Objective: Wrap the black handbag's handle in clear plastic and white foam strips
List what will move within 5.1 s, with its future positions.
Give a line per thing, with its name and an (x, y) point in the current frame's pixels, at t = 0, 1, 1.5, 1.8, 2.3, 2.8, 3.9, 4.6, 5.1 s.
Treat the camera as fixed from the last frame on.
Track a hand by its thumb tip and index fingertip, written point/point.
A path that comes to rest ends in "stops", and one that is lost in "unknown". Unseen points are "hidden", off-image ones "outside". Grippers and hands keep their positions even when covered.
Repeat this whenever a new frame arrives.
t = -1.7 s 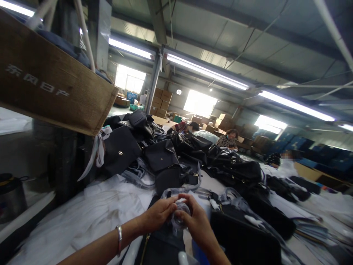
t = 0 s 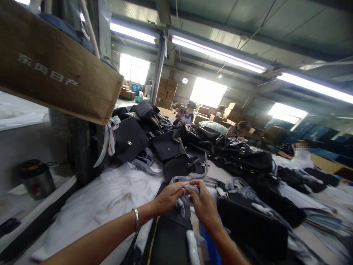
plastic-wrapped handbag strap: (186, 194) (181, 195) (174, 197) (176, 194) (179, 202) (179, 203) (180, 204) (178, 203) (173, 205)
left hand: (187, 189)/(193, 184) (178, 189)/(182, 199) (177, 188)/(183, 192) (175, 190)/(182, 189) (174, 209)/(184, 192) (175, 200)/(180, 203) (175, 200)/(179, 199) (177, 204)/(180, 204) (174, 198)/(177, 204)
right hand: (190, 188)/(191, 186) (183, 197)/(185, 185) (181, 195)/(180, 187) (174, 200)/(179, 187) (176, 200)/(179, 196) (177, 201)/(179, 198) (181, 201)/(181, 203) (179, 195)/(179, 201) (174, 198)/(173, 206)

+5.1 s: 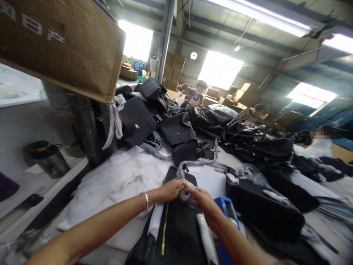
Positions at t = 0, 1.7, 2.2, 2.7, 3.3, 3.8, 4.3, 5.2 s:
plastic-wrapped handbag strap: (186, 191) (178, 191) (176, 193) (174, 199) (178, 204) (176, 221) (170, 234) (170, 236)
white foam strip: (156, 220) (156, 220) (156, 220) (156, 220) (166, 224) (162, 255) outside outside
left hand: (188, 184)/(190, 190) (178, 195)/(181, 194) (179, 193)/(180, 194) (172, 196)/(179, 190) (166, 221)/(157, 216) (158, 248)/(152, 245) (151, 263)/(148, 261) (161, 262)/(156, 261)
right hand: (188, 185)/(186, 191) (176, 194)/(178, 194) (177, 192)/(179, 198) (175, 198)/(177, 204) (175, 208)/(176, 212) (177, 227)/(174, 233) (172, 252)/(167, 252) (166, 262)/outside

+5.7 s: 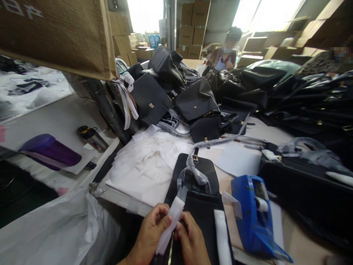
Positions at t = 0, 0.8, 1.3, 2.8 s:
left hand: (172, 216)/(170, 217) (178, 219)/(181, 213) (177, 219)/(179, 217) (174, 221)/(178, 219)
right hand: (177, 222)/(174, 225) (180, 228)/(173, 225) (180, 227)/(178, 222) (181, 219)/(179, 217)

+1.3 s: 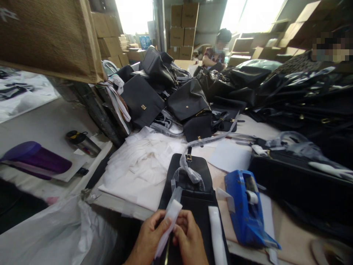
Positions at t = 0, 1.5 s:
right hand: (175, 226)/(173, 222) (175, 218)/(174, 217)

